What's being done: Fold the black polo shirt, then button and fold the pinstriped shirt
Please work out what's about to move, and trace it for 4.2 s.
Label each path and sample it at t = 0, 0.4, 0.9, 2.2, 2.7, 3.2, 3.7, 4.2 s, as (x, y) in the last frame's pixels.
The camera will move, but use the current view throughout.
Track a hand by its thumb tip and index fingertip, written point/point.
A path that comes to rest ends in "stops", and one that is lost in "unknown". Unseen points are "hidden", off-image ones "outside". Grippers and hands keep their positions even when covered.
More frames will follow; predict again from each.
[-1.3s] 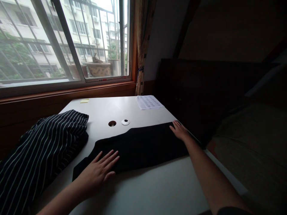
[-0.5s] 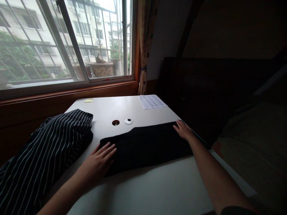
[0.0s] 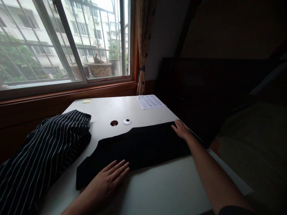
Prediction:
black polo shirt: (137, 148) (137, 148) (137, 148) (137, 148) (137, 148) (136, 149) (123, 152) (118, 156)
left hand: (120, 182)/(132, 170) (121, 183)/(132, 170) (109, 164)/(114, 149) (113, 151)/(115, 140) (111, 152)/(114, 140) (98, 144)/(102, 139) (99, 144)/(103, 140) (98, 142)/(100, 141)
right hand: (172, 126)/(175, 121) (172, 126)/(174, 121) (172, 125)/(175, 121) (189, 130)/(186, 126) (201, 144)/(206, 145) (201, 136)/(203, 136) (130, 138)/(127, 136) (147, 145)/(144, 138)

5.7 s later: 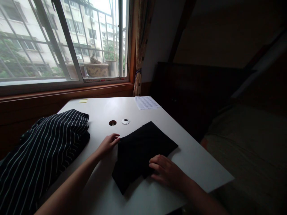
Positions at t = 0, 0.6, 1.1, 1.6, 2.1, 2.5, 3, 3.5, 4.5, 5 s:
black polo shirt: (140, 150) (140, 150) (138, 152) (136, 158) (136, 158) (136, 158) (136, 158) (135, 158) (126, 159) (125, 162)
left hand: (121, 139)/(121, 137) (126, 137)/(124, 139) (121, 129)/(118, 127) (106, 149)/(108, 146) (135, 150)/(138, 140) (133, 143)/(135, 134) unknown
right hand: (154, 173)/(149, 166) (152, 170)/(146, 167) (149, 174)/(143, 170) (127, 212)/(128, 204) (135, 174)/(133, 156) (139, 187)/(138, 161) (149, 190)/(144, 165) (163, 183)/(155, 175) (145, 156)/(141, 150) (140, 152)/(141, 139)

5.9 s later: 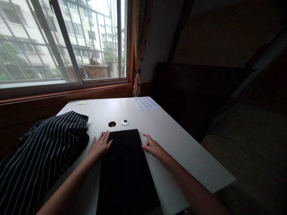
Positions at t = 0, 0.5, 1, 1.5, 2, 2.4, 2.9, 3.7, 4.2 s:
left hand: (112, 142)/(110, 133) (105, 132)/(107, 131) (105, 133)/(106, 133) (105, 132)/(106, 130) (106, 130)/(108, 128) (118, 139)/(118, 131) (108, 134)/(107, 128) (104, 133)/(106, 129) (104, 132)/(105, 131)
right hand: (143, 146)/(142, 135) (137, 131)/(137, 128) (135, 129)/(134, 126) (135, 129)/(134, 126) (139, 125)/(136, 122) (120, 139)/(122, 131) (135, 130)/(137, 125) (135, 130)/(132, 126) (137, 130)/(133, 128)

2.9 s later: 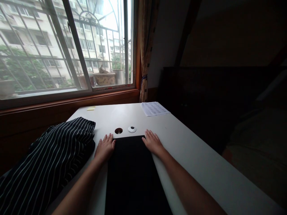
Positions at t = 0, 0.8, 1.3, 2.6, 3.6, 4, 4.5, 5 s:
left hand: (114, 142)/(113, 135) (110, 140)/(112, 136) (110, 139)/(111, 138) (111, 140)/(112, 139) (108, 138)/(109, 137) (110, 139)/(113, 139) (116, 142)/(118, 139) (113, 140)/(114, 137)
right hand: (143, 138)/(145, 132) (143, 138)/(139, 134) (145, 138)/(141, 135) (145, 137)/(143, 135) (149, 137)/(145, 134) (148, 137)/(144, 135) stops

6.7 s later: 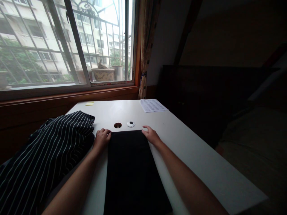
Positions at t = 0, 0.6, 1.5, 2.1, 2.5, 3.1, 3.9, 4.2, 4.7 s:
black polo shirt: (132, 167) (131, 168) (131, 170) (132, 170) (131, 170) (130, 170) (142, 167) (167, 158) (175, 155)
right hand: (143, 131)/(142, 128) (142, 133)/(143, 128) (158, 181)/(153, 159) (167, 188)/(157, 165) (165, 179)/(157, 162) (127, 191)/(128, 166) (128, 173)/(129, 153) (158, 159)/(153, 146) (158, 145)/(159, 136)

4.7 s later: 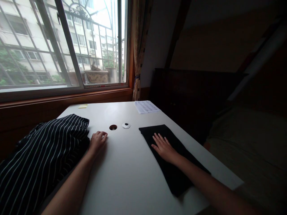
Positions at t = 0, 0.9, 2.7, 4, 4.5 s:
black polo shirt: (169, 152) (177, 145) hidden (181, 139) (181, 139)
right hand: (153, 144)/(153, 136) (168, 140)/(169, 133) unknown

